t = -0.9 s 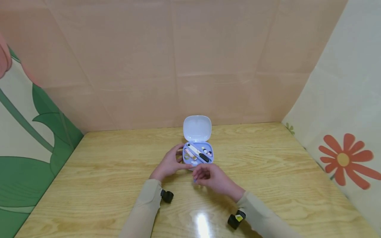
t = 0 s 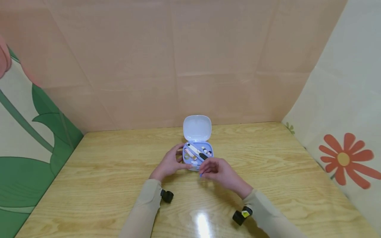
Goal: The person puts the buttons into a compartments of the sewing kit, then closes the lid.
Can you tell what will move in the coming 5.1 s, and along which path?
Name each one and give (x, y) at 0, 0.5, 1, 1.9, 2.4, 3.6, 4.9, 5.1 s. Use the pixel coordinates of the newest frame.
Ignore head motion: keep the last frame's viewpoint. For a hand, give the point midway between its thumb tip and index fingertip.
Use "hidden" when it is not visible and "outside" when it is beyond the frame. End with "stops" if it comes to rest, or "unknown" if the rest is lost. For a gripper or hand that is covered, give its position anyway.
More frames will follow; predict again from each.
small purple button: (201, 176) (208, 163) (210, 153) (209, 147) (209, 146) hidden hidden hidden
right hand: (208, 173) (216, 162) (219, 152) (217, 147) (217, 146) (220, 142) (228, 130) (229, 130)

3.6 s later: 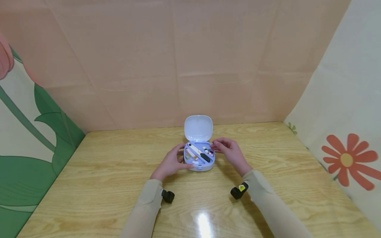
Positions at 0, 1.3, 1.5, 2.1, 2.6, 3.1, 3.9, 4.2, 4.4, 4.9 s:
right hand: (221, 142) (229, 130) (230, 130) (231, 130) (231, 131) (226, 136) (219, 147) (220, 150) (220, 151) (220, 153)

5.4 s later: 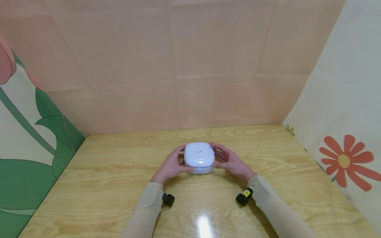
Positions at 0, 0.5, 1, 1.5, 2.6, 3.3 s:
right hand: (218, 155) (215, 157) (207, 164) stops

